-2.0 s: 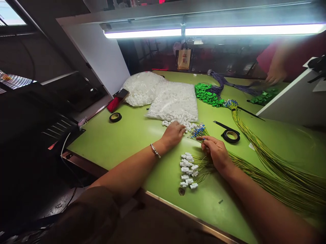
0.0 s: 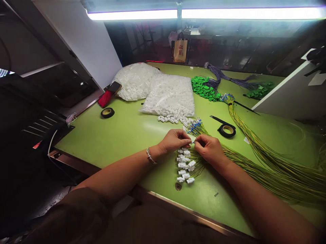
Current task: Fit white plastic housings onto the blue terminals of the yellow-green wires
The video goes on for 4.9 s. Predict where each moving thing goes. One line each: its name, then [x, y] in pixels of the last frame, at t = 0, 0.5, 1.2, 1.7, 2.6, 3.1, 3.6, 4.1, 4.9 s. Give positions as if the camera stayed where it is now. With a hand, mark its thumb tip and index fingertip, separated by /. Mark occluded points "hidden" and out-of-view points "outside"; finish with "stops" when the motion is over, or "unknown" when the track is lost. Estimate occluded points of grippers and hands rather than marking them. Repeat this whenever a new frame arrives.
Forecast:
white plastic housing: hidden hidden [181, 127] [181, 127] [181, 128] [191, 138] [193, 140] [194, 141] hidden
yellow-green wire with blue terminal: hidden hidden hidden [191, 139] [197, 141] [199, 141] [199, 142] [199, 142] hidden
left hand: [194, 142]/[189, 141] [192, 141]/[189, 141] [182, 130]/[184, 129] [184, 138]/[185, 139] [180, 130]/[183, 131] [190, 137]/[187, 135] [192, 142]/[191, 138] [193, 142]/[191, 138] [175, 127]/[178, 127]
right hand: [196, 143]/[196, 145] [195, 144]/[195, 146] [196, 140]/[195, 135] [192, 141]/[189, 137] [196, 140]/[197, 144] [197, 141]/[197, 146] [197, 144]/[197, 148] [197, 144]/[198, 146] [192, 144]/[192, 145]

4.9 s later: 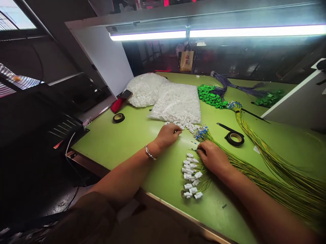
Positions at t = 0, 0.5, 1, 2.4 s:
white plastic housing: hidden [184, 128] [192, 140] [200, 149]
yellow-green wire with blue terminal: [199, 148] [202, 147] [205, 145] [205, 149]
left hand: [182, 133]/[184, 133] [185, 133]/[185, 137] [195, 141]/[194, 137] [201, 152]/[198, 153]

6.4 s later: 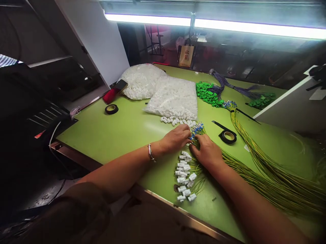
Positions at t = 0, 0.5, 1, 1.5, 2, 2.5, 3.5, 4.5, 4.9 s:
white plastic housing: hidden hidden [171, 121] [175, 123] [190, 140] [189, 139] [191, 151] hidden hidden
left hand: [191, 141]/[189, 140] [188, 140]/[189, 137] [174, 122]/[177, 122] [175, 125]/[176, 127] [194, 142]/[191, 142] [189, 141]/[191, 136] [195, 149]/[191, 150] [189, 135]/[188, 134] [192, 140]/[191, 138]
right hand: [192, 145]/[194, 139] [200, 137]/[200, 142] [195, 142]/[195, 139] [197, 143]/[201, 147] [196, 144]/[200, 148] [199, 143]/[201, 147] [197, 141]/[198, 143] [198, 143]/[199, 145] [198, 143]/[200, 146]

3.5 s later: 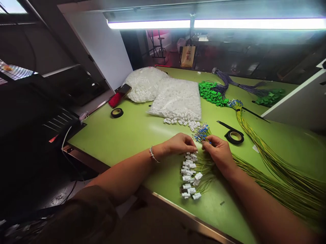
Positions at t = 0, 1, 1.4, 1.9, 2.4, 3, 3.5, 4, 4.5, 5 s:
white plastic housing: hidden [192, 140] [194, 141] [194, 142] [195, 146] [190, 145] [190, 145] hidden hidden hidden
white plastic housing: hidden hidden hidden hidden hidden [172, 122] [176, 125] [193, 141] [197, 144] [191, 141]
left hand: [200, 151]/[196, 152] [193, 136]/[192, 135] [196, 141]/[195, 139] [196, 139]/[193, 142] [200, 142]/[194, 144] [176, 125]/[174, 125] [176, 129]/[178, 126] [195, 139]/[192, 140] [202, 142]/[196, 143] [187, 139]/[185, 141]
right hand: [201, 142]/[203, 144] [203, 144]/[204, 146] [202, 144]/[205, 147] [202, 146]/[203, 148] [198, 149]/[202, 150] [201, 141]/[203, 139] [200, 144]/[202, 147] [201, 145]/[202, 148] [200, 149]/[202, 151] [202, 141]/[201, 144]

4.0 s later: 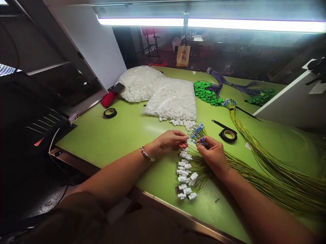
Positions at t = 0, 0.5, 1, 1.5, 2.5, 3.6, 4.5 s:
white plastic housing: hidden hidden hidden [179, 126] [190, 143] [185, 147] [186, 143]
left hand: [190, 138]/[187, 139] [198, 141]/[191, 142] [182, 139]/[180, 140] [180, 129]/[179, 131] [193, 140]/[190, 143] [184, 147]/[179, 147] [186, 130]/[183, 131]

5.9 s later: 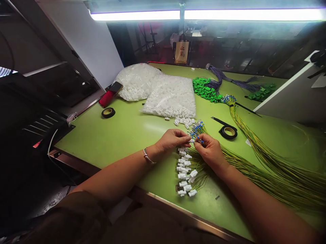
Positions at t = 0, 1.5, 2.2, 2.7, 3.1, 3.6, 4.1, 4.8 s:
white plastic housing: hidden [187, 136] [191, 140] [189, 138] [192, 142] [186, 139] [186, 139] hidden
white plastic housing: hidden hidden hidden hidden hidden [176, 122] [177, 124] [190, 140]
left hand: [193, 138]/[188, 140] [191, 135]/[188, 136] [193, 139]/[188, 139] [192, 136]/[187, 136] [196, 139]/[189, 139] [174, 124]/[178, 123] [179, 126]/[179, 125] [192, 138]/[188, 139]

